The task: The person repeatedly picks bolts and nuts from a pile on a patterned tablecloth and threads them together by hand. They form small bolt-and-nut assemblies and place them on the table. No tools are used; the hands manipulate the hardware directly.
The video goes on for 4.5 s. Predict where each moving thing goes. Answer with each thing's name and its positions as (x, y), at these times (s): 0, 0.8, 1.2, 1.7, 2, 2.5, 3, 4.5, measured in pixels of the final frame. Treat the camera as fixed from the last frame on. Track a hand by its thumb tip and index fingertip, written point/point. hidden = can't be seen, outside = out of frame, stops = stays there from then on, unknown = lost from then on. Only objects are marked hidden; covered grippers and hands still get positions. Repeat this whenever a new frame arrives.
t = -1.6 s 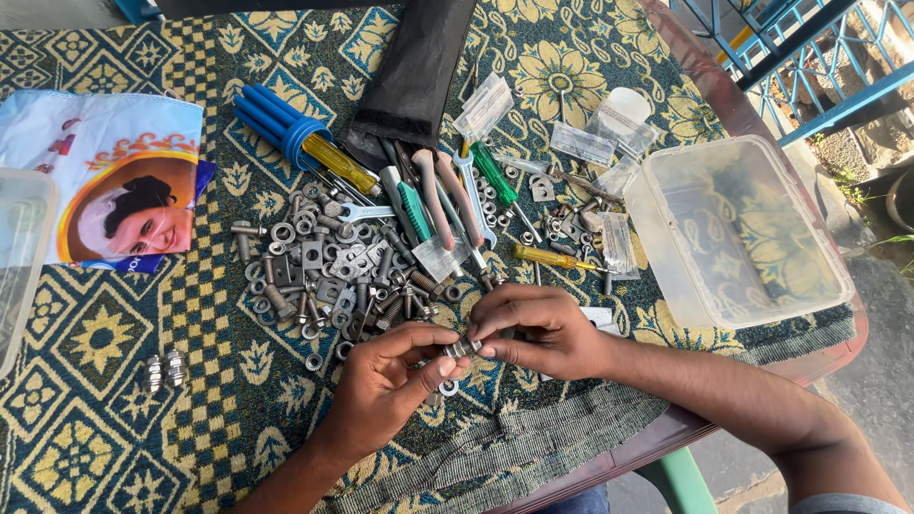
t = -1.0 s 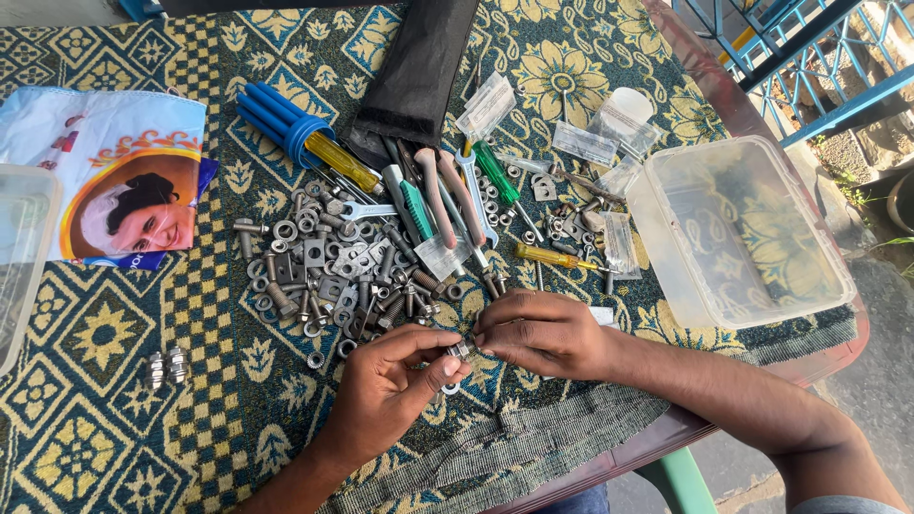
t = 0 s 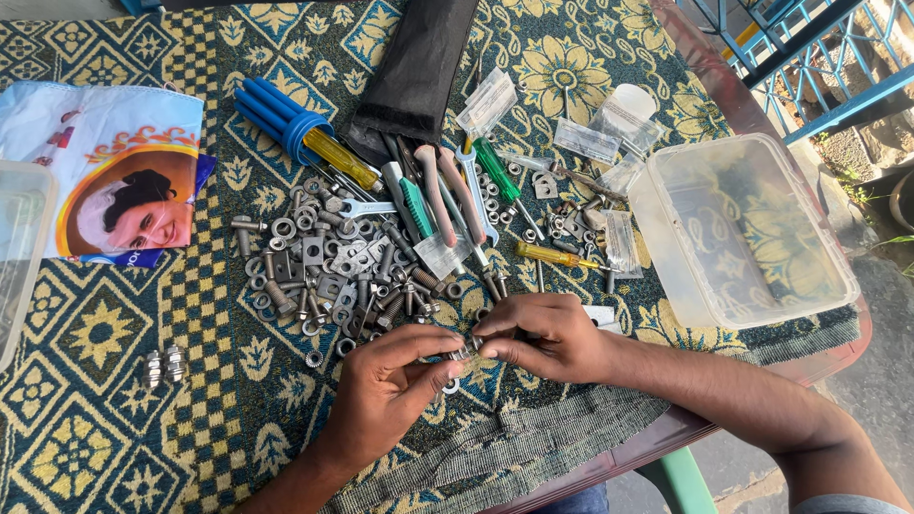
steel bolt with nuts and washers: (460, 350) (455, 352) (455, 354) (458, 354) (459, 356) (441, 338) (413, 322) (454, 359)
left hand: (454, 371)/(463, 346) (453, 367)/(459, 345) (453, 370)/(460, 348) (456, 372)/(462, 350) (457, 372)/(464, 350) (441, 355)/(444, 329) (420, 336)/(422, 313) (463, 371)/(461, 348)
right hand: (493, 356)/(485, 336) (490, 365)/(499, 326) (495, 347)/(498, 311) (488, 360)/(493, 333) (485, 370)/(480, 345) (482, 329)/(485, 319) (531, 257)/(520, 231) (486, 371)/(477, 355)

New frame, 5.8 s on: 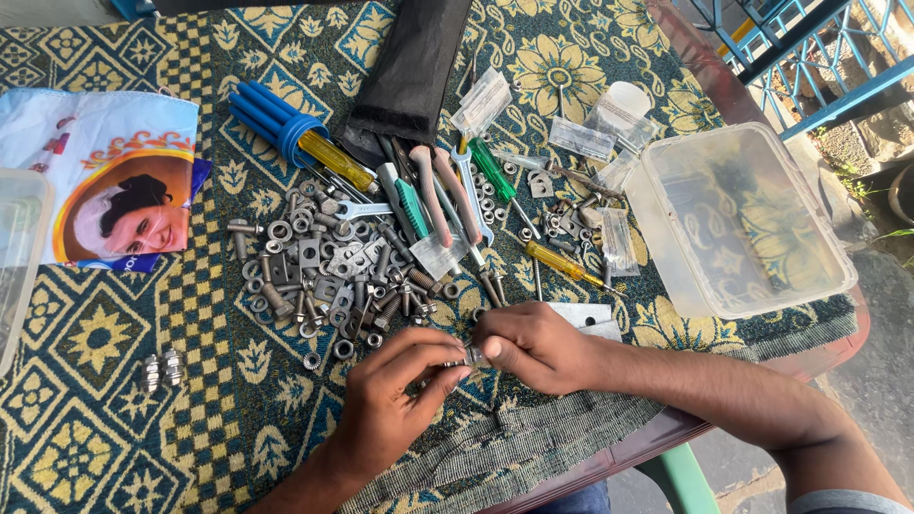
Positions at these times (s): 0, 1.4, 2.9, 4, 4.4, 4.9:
steel bolt with nuts and washers: (466, 357) (444, 349) (450, 355) stops
small steel hex nut: hidden (473, 332) (473, 349) (469, 353) hidden hidden
left hand: (463, 371)/(456, 355) (454, 366)/(453, 335) (460, 369)/(455, 345) (455, 366)/(454, 348) (458, 369)/(455, 355) (459, 362)/(451, 331)
right hand: (485, 350)/(485, 353) (491, 339)/(477, 331) (484, 369)/(484, 338) (485, 363)/(470, 346) (483, 364)/(466, 338) (477, 357)/(468, 333)

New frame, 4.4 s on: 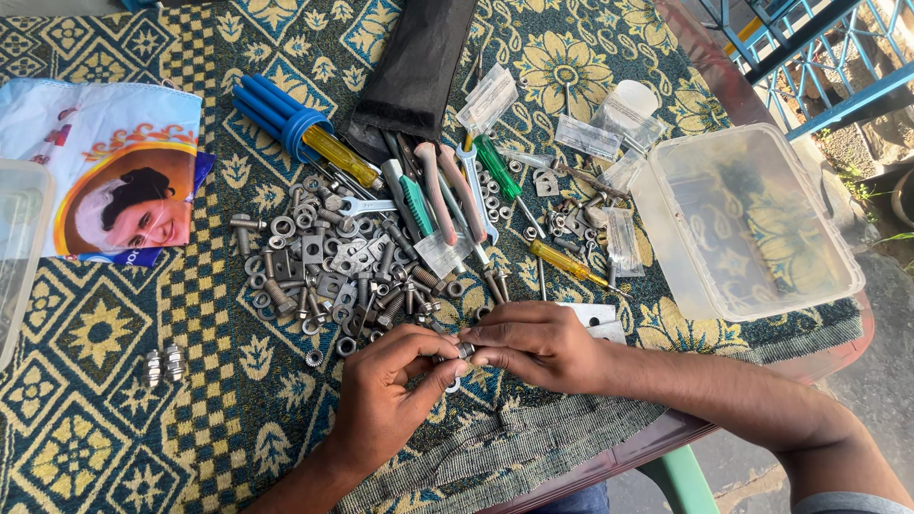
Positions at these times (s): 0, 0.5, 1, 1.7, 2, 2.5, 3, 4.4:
left hand: (460, 367)/(457, 353) (460, 360)/(453, 329) (460, 374)/(463, 340) (457, 364)/(456, 333) (451, 361)/(451, 334) (463, 376)/(442, 353) (456, 367)/(454, 342) (466, 372)/(459, 354)
right hand: (485, 363)/(468, 336) (479, 355)/(471, 331) (468, 374)/(474, 344) (485, 340)/(478, 329) (520, 371)/(502, 354) (496, 357)/(473, 330) (484, 367)/(469, 338) (482, 359)/(477, 346)

